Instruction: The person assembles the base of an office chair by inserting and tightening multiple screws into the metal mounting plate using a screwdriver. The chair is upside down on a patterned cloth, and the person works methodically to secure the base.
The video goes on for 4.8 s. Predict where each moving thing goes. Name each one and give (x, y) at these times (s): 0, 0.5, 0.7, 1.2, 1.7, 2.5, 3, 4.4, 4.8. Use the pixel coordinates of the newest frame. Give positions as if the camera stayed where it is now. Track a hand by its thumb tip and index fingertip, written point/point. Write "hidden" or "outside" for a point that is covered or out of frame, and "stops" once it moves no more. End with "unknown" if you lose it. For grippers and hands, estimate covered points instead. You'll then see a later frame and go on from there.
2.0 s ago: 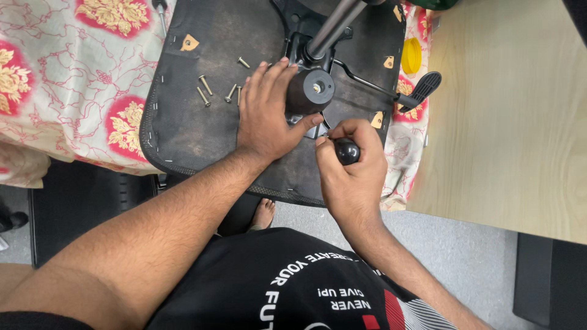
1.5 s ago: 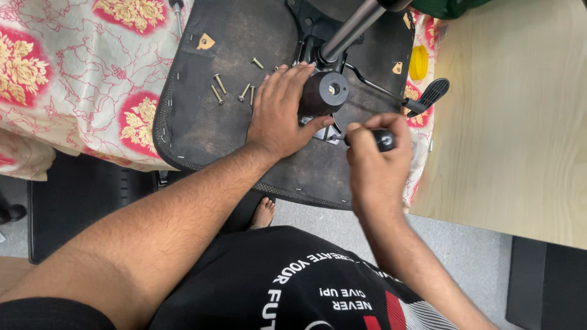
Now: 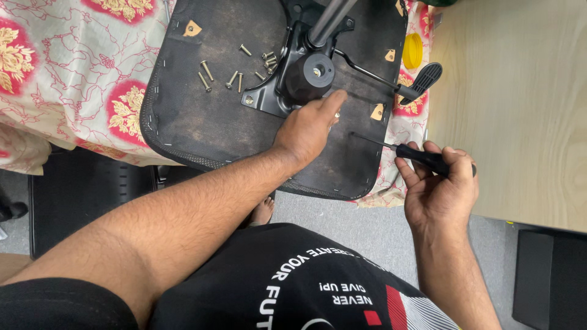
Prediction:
black-handled screwdriver: (413, 154) (403, 152) (402, 146) (387, 122) (379, 118) (372, 109) (370, 106) (396, 143) (395, 143)
silver screw: (337, 116) (328, 121) stops
left hand: (327, 120)/(344, 94) (320, 119)/(332, 106) (324, 122)/(327, 119) (324, 123)/(324, 119) (324, 125)/(324, 117) (324, 126)/(323, 116) (325, 126)/(325, 115) (323, 118)/(324, 116) (315, 125)/(328, 120)
right hand: (450, 153)/(452, 151) (438, 151)/(441, 150) (433, 143)/(442, 138) (399, 116)/(420, 100) (388, 112)/(408, 91) (379, 94)/(399, 75) (406, 80)/(388, 78) (464, 120)/(441, 127) (458, 122)/(439, 124)

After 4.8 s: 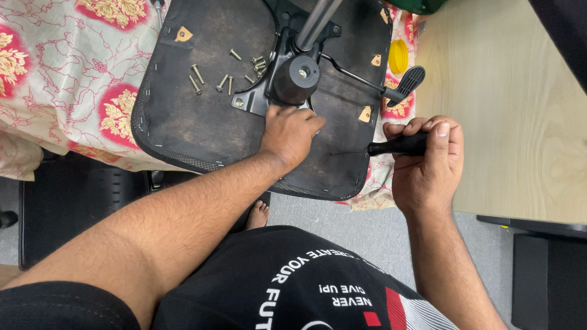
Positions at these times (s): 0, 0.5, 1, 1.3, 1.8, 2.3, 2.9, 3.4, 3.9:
black-handled screwdriver: (387, 147) (380, 142) (372, 141) (366, 139) (366, 124) (364, 116) (365, 108) (360, 107) (356, 110)
left hand: (309, 129)/(321, 124) (311, 132)/(317, 126) (313, 128)/(313, 131) (314, 131)/(313, 134) (313, 129)/(315, 126) (314, 131)/(317, 118) (314, 131)/(313, 124) stops
right hand: (448, 125)/(429, 128) (404, 126)/(418, 119) (390, 126)/(402, 116) (385, 124)/(397, 113) (382, 116)/(405, 103) (374, 99)/(400, 91) (379, 92)/(403, 75) (371, 95)/(391, 80) (364, 110)/(383, 90)

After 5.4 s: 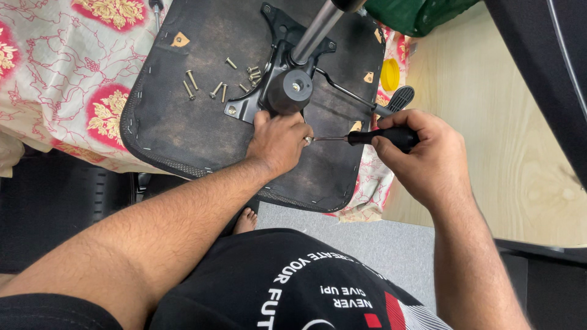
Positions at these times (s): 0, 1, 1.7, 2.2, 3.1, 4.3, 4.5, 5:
black-handled screwdriver: (365, 138) (357, 136) (352, 131) (349, 132) (354, 132) (348, 136) stops
right hand: (378, 144)/(384, 129) (370, 145)/(373, 127) (364, 142)/(364, 122) (360, 141)/(364, 120) (366, 139)/(374, 120) (359, 134)/(374, 124) (361, 135)/(375, 127) (360, 140)/(377, 126)

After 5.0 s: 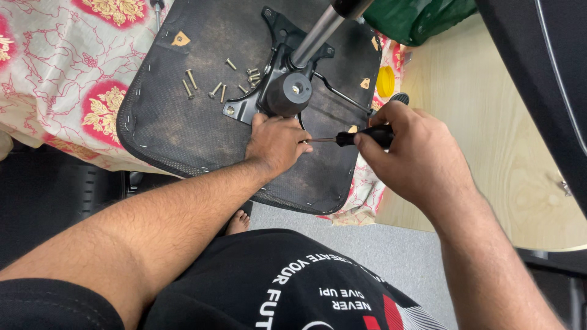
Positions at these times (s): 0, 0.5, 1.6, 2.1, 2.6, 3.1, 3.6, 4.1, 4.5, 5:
black-handled screwdriver: (351, 138) (348, 134) (362, 160) (358, 151) (354, 149) (331, 117) (303, 100) (356, 144) (348, 141) (331, 106)
silver screw: (304, 141) (305, 141) (285, 131) (283, 132) (285, 132) (283, 131) stops
left hand: (311, 152)/(306, 142) (312, 151)/(307, 141) (292, 137)/(287, 129) (291, 137)/(287, 130) (290, 137)/(286, 131) (289, 135)/(285, 130) (287, 132)/(283, 126) (288, 132)/(284, 127) (288, 135)/(284, 131) (288, 129)/(283, 126)
right hand: (362, 141)/(378, 128) (362, 138)/(368, 120) (386, 171)/(389, 162) (381, 160)/(387, 148) (375, 155)/(381, 144) (327, 102)/(343, 99) (288, 101)/(306, 90) (375, 135)/(385, 133) (365, 132)/(373, 128) (318, 96)/(329, 92)

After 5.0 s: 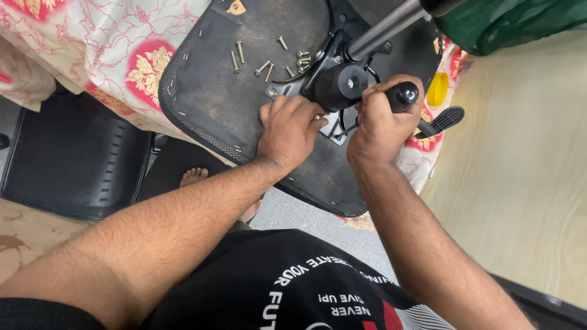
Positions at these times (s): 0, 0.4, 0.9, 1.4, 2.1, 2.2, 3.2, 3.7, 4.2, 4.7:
black-handled screwdriver: (383, 107) (383, 108) (405, 166) (398, 188) (390, 182) (391, 183) (382, 177) (398, 180) (395, 185) (386, 188)
silver screw: (318, 117) (318, 116) (322, 123) (322, 128) hidden hidden hidden hidden (320, 140) (335, 129)
left hand: (326, 121)/(321, 117) (324, 122)/(320, 117) (327, 128)/(325, 121) (324, 133)/(322, 125) (315, 151)/(324, 144) (313, 150)/(324, 144) (315, 149)/(323, 143) (318, 151)/(318, 145) (321, 145)/(325, 137) (332, 125)/(333, 128)
right hand: (372, 94)/(386, 91) (368, 96)/(383, 94) (433, 162)/(446, 163) (411, 211)/(423, 192) (401, 196)/(410, 189) (400, 195)/(409, 189) (390, 187)/(399, 185) (404, 195)/(417, 193) (398, 198)/(410, 205) (390, 202)/(398, 210)

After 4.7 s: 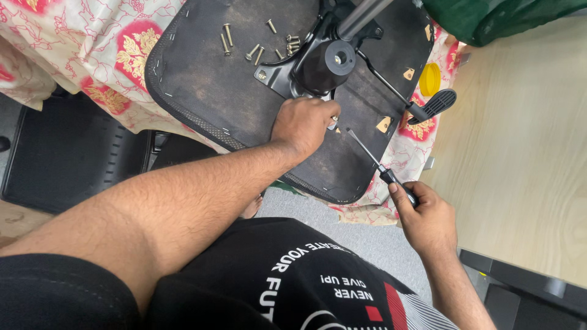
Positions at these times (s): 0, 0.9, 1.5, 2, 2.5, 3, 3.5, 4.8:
black-handled screwdriver: (386, 175) (396, 137) (381, 118) (373, 127) (384, 150) (358, 113) stops
left hand: (331, 115)/(332, 119) (324, 119)/(326, 116) (325, 120)/(327, 115) (324, 118)/(330, 115) (326, 119)/(335, 113) (322, 120)/(329, 117) (318, 115)/(326, 105) (319, 115)/(327, 109)
right hand: (391, 188)/(400, 197) (417, 140)/(429, 142) (394, 119)/(410, 105) (388, 119)/(401, 114) (389, 167)/(402, 162) (332, 135)/(340, 120) (336, 132)/(339, 124) (335, 131)/(336, 129)

